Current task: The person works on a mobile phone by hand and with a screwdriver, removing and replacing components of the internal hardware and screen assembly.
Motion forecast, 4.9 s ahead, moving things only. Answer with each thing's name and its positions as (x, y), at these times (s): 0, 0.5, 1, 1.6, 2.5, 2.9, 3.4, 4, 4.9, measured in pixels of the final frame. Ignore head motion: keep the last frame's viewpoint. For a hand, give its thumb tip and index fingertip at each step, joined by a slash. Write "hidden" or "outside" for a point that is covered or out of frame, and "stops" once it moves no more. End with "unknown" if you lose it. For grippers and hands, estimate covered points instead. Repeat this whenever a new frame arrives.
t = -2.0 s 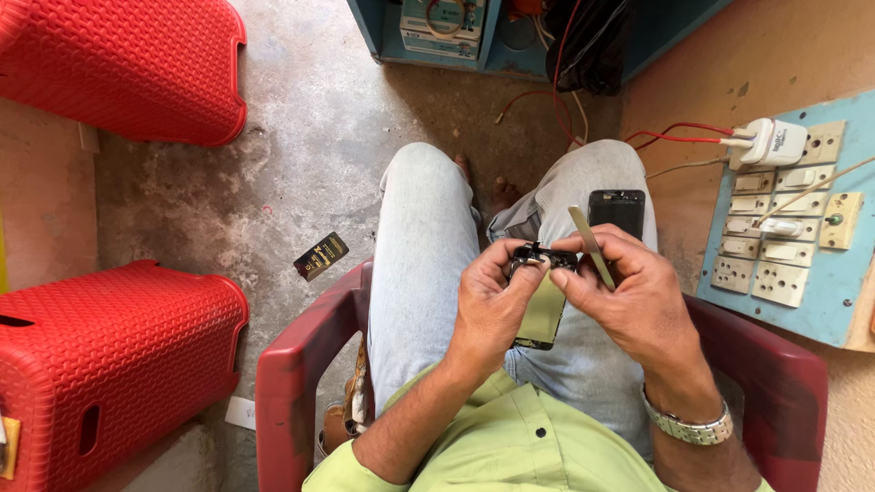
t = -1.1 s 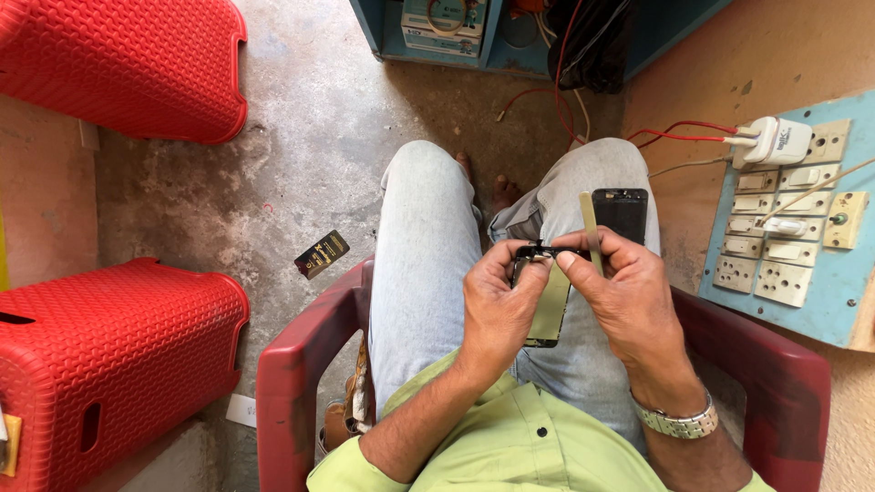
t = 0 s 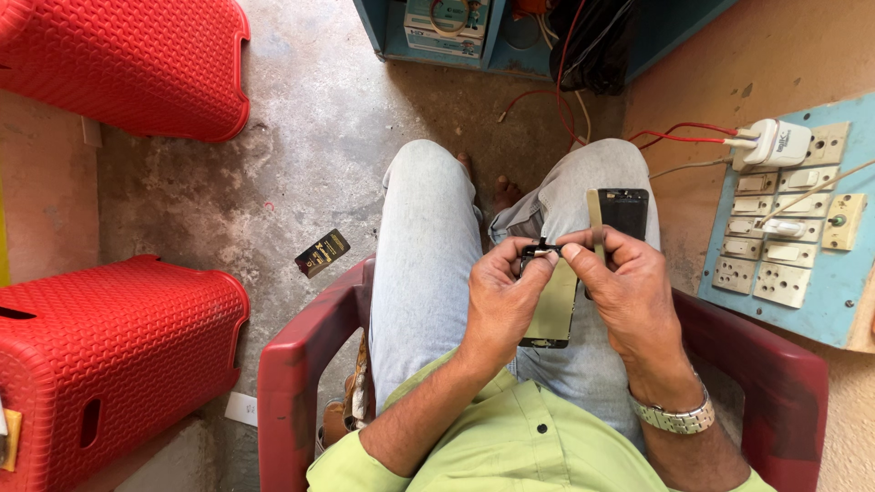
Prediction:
metal tweezers: (597, 235) (601, 236) (599, 246) (599, 235) (606, 228) (601, 232) (601, 232) (606, 226) (618, 241)
right hand: (569, 249)/(563, 246) (567, 250)/(564, 236) (566, 253)/(571, 237) (566, 250)/(568, 238) (572, 247)/(570, 240) (565, 254)/(565, 243) (564, 250)/(564, 246) (575, 246)/(573, 243) (574, 263)/(581, 249)

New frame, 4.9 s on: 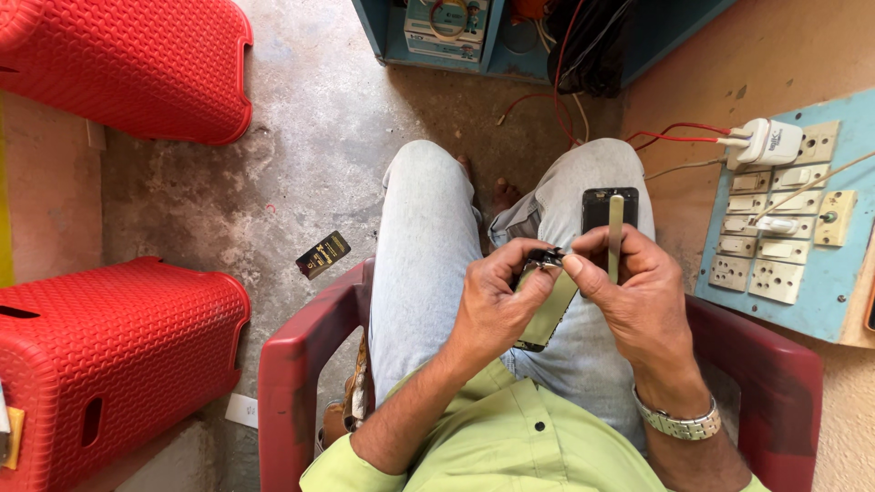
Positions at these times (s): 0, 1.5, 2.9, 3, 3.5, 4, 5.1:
metal tweezers: (614, 241) (594, 237) (589, 237) stops
left hand: (552, 270)/(553, 261) (539, 261)/(545, 261) (539, 262)/(541, 262) (534, 255)/(537, 258) (528, 255)/(534, 259) (531, 260)/(537, 262) (538, 261)/(540, 262)
right hand: (571, 262)/(578, 248) (573, 261)/(561, 253) (561, 254)/(554, 248) (567, 252)/(553, 248) (566, 256)/(550, 247) (553, 258)/(546, 250) (554, 256)/(549, 255)

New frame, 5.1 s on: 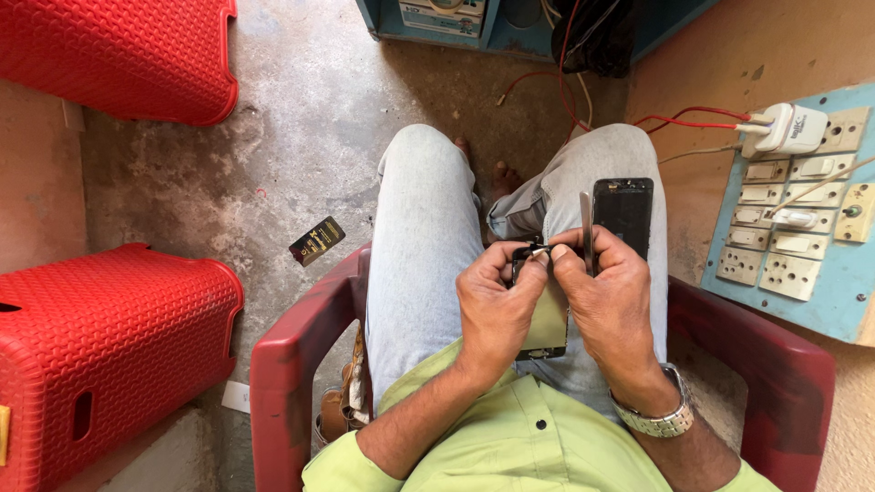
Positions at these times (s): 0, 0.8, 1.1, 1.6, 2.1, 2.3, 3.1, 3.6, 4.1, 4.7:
phone screen assembly with metal backplate: (544, 303) (539, 304) (537, 302) (524, 295) (496, 277) (485, 259) (447, 214) (445, 208) (452, 201) (442, 196)
black phone screen: (623, 217) (623, 217) (623, 217) (613, 237) (630, 215) (664, 133) outside outside outside outside
metal tweezers: (588, 235) (587, 230) (620, 218) (667, 233) (673, 198) (723, 111) outside outside outside outside
left hand: (540, 256)/(543, 256) (533, 255)/(536, 256) (530, 255)/(533, 256) (513, 246)/(517, 245) (481, 223)/(486, 223) (465, 206)/(473, 208) (425, 167)/(433, 167) (422, 160)/(430, 160) (430, 145)/(440, 146) (417, 142)/(425, 142)
right hand: (557, 250)/(551, 250) (573, 243)/(552, 240) (602, 238)/(583, 230) (616, 247)/(652, 234) (645, 219)/(640, 223) (680, 140)/(670, 142) outside outside outside outside

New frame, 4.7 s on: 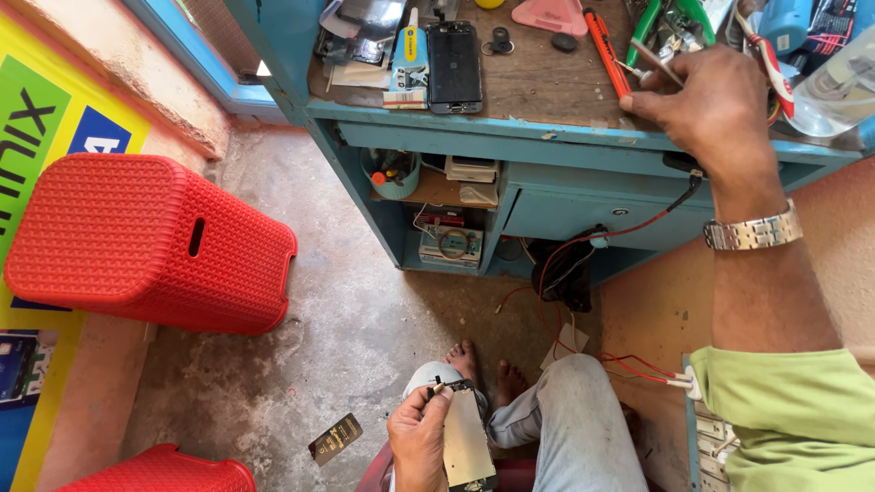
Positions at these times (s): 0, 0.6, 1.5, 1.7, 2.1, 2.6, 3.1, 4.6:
phone screen assembly with metal backplate: (465, 439) (467, 438) (464, 402) stops
metal tweezers: (659, 66) (683, 55) (745, 25) (715, 12) hidden hidden hidden (623, 73)
green-handled pliers: (666, 16) (666, 16) (666, 16) (666, 16) (676, 9) (700, 9) (715, 81) (715, 81)
small grey screwdriver: (645, 78) (663, 82) (682, 99) stops
left hand: (443, 391)/(450, 390) (447, 390)/(453, 389) (449, 354)/(457, 357) stops
right hand: (622, 99)/(651, 91) (656, 93)/(680, 92) (736, 35)/(739, 23) (689, 28)/(725, 12) (700, 4)/(714, 0) outside/(720, 14) (730, 13)/(738, 12) unknown

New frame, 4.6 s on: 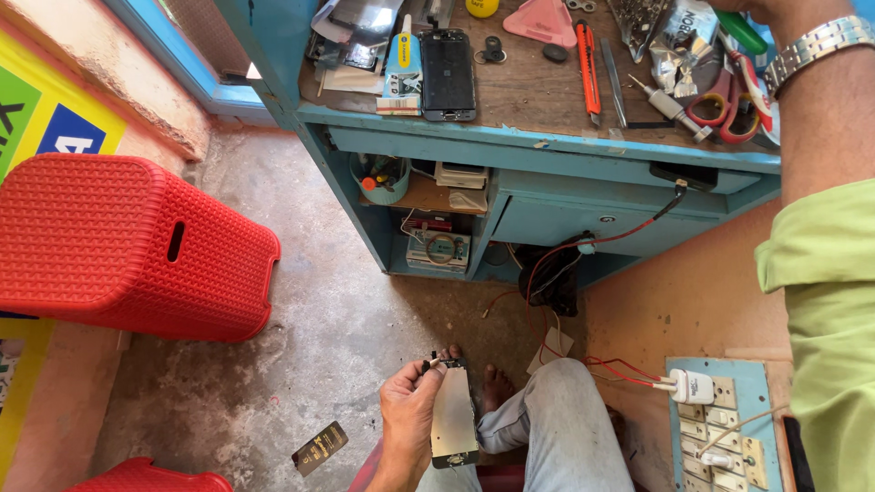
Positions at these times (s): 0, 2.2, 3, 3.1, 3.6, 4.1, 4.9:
phone screen assembly with metal backplate: (453, 413) (456, 413) (456, 413) (457, 413) (458, 416) (474, 420) outside
left hand: (438, 366)/(445, 367) (443, 366)/(450, 367) (444, 367)/(451, 369) (445, 367)/(451, 370) (446, 370)/(453, 371) (460, 380)/(465, 378) (499, 478)/(505, 476)

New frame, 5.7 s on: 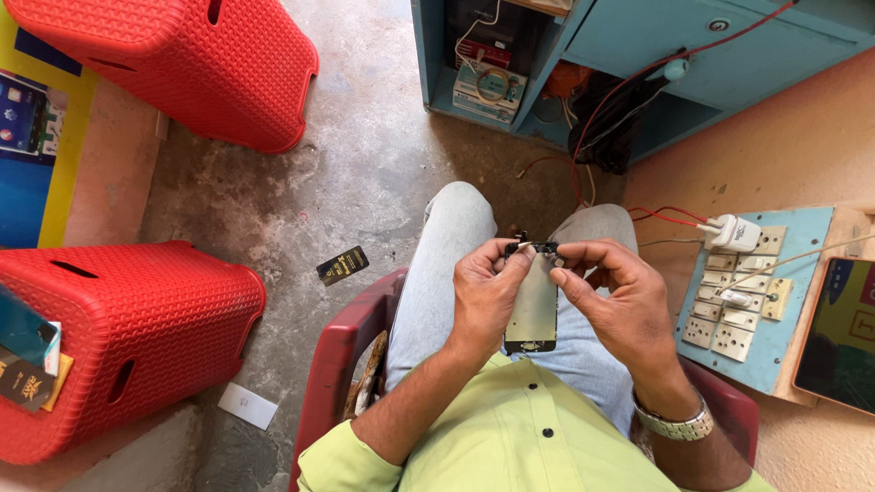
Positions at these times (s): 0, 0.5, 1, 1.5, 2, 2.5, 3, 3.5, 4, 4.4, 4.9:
right hand: (556, 277)/(561, 253) (549, 269)/(547, 245) (552, 271)/(548, 251) (543, 270)/(553, 244) (543, 270)/(556, 246) (541, 269)/(554, 247) (551, 275)/(548, 250) (546, 273)/(562, 248) (539, 269)/(561, 258) (533, 276)/(554, 265) (540, 279)/(541, 255)

